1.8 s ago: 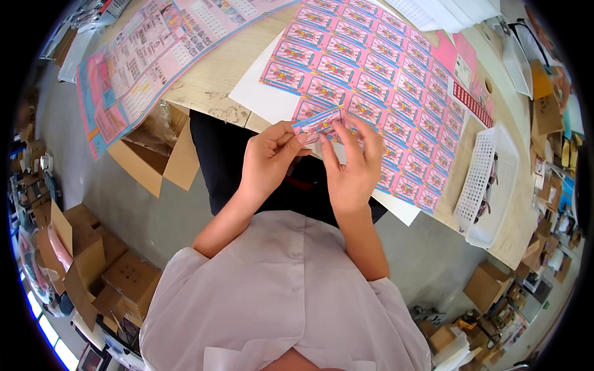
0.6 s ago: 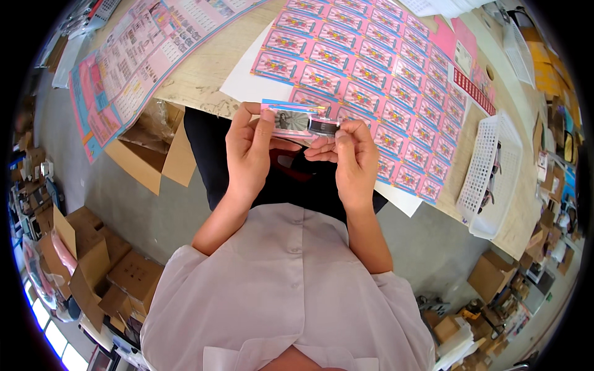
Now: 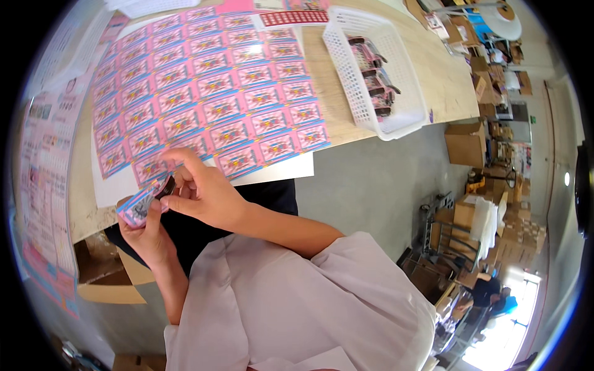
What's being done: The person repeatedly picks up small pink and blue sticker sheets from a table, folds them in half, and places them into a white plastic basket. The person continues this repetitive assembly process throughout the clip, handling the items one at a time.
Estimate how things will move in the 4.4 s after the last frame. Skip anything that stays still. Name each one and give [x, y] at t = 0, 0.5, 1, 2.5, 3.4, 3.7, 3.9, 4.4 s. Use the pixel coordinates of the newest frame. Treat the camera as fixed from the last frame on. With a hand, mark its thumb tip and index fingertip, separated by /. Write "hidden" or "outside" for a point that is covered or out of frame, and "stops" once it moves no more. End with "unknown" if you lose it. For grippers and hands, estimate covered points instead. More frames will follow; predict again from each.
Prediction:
pink and blue sticker card: [144, 202] [175, 205] [331, 82] hidden hidden hidden hidden hidden
pink and blue sticker card: [150, 169] [150, 169] [150, 169] [150, 169] [150, 169] [150, 169] [150, 169] [146, 157]
left hand: [154, 199]/[137, 192] [184, 200]/[177, 192] [195, 196]/[197, 179] [149, 201]/[142, 187] [116, 215]/[131, 187] [117, 204]/[138, 177] [118, 202]/[139, 178] [132, 166]/[149, 171]
right hand: [171, 202]/[166, 161] [202, 201]/[200, 186] [345, 104]/[356, 72] [374, 69]/[367, 56] [181, 149]/[164, 124] [181, 148]/[164, 123] [182, 148]/[164, 123] [173, 153]/[152, 134]

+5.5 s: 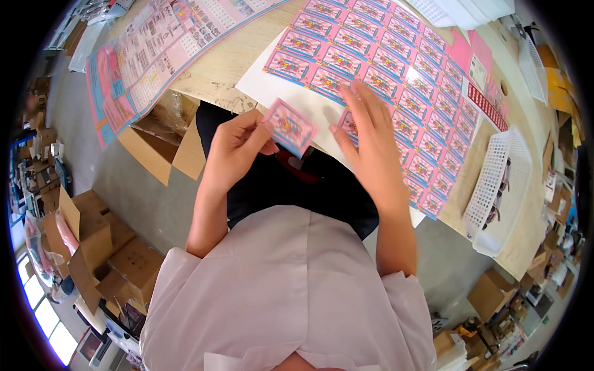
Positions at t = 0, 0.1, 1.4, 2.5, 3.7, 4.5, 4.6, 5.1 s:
pink and blue sticker card: [290, 127] [297, 150] [314, 141] [295, 164] [491, 182] hidden hidden hidden
left hand: [268, 123]/[274, 134] [282, 130]/[283, 145] [308, 158]/[301, 157] [266, 151]/[263, 159] [309, 157]/[312, 158] [297, 125]/[310, 108] [301, 120]/[315, 108] [313, 109]/[326, 107]
right hand: [333, 128]/[340, 93] [318, 151]/[319, 114] [313, 158]/[319, 149] [321, 172]/[334, 141] [486, 191]/[493, 172] [465, 185]/[479, 171] [422, 160]/[433, 141] [379, 127]/[382, 105]

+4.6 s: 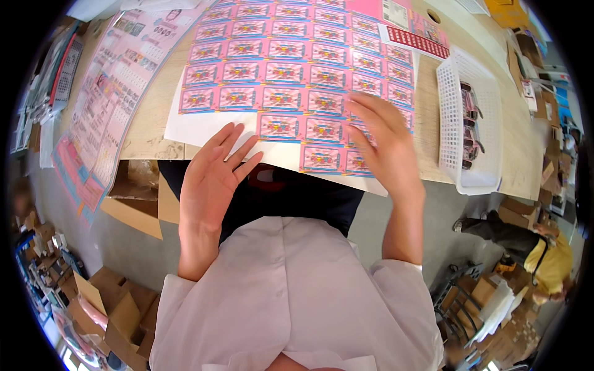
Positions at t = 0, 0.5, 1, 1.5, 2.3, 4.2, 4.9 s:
pink and blue sticker card: [279, 127] [279, 127] [281, 125] [257, 147] [254, 135] [236, 150] [250, 158]
left hand: [215, 145]/[234, 125] [224, 130]/[244, 120] [276, 125]/[273, 116] [243, 140]/[251, 140] [242, 145]/[253, 139] [217, 148]/[228, 151] [264, 159]/[246, 147]
right hand: [355, 127]/[356, 103] [305, 114]/[298, 92] [306, 112]/[292, 93] [306, 111]/[292, 95] [270, 131]/[281, 102] [280, 145]/[282, 147] [284, 169]/[287, 133]

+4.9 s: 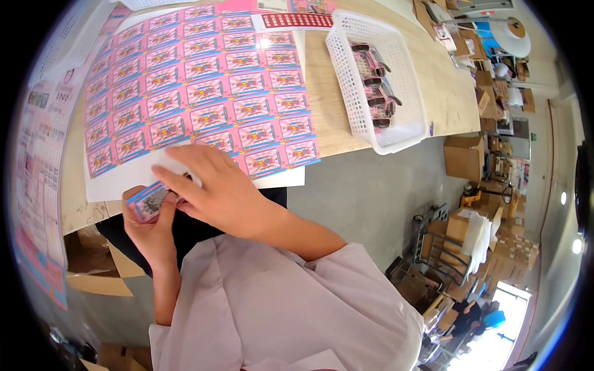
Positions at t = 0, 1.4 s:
pink and blue sticker card: [149, 200] [367, 81]
left hand: [169, 194]/[149, 188] [151, 201]/[155, 191]
right hand: [184, 199]/[169, 166] [362, 90]/[356, 75]

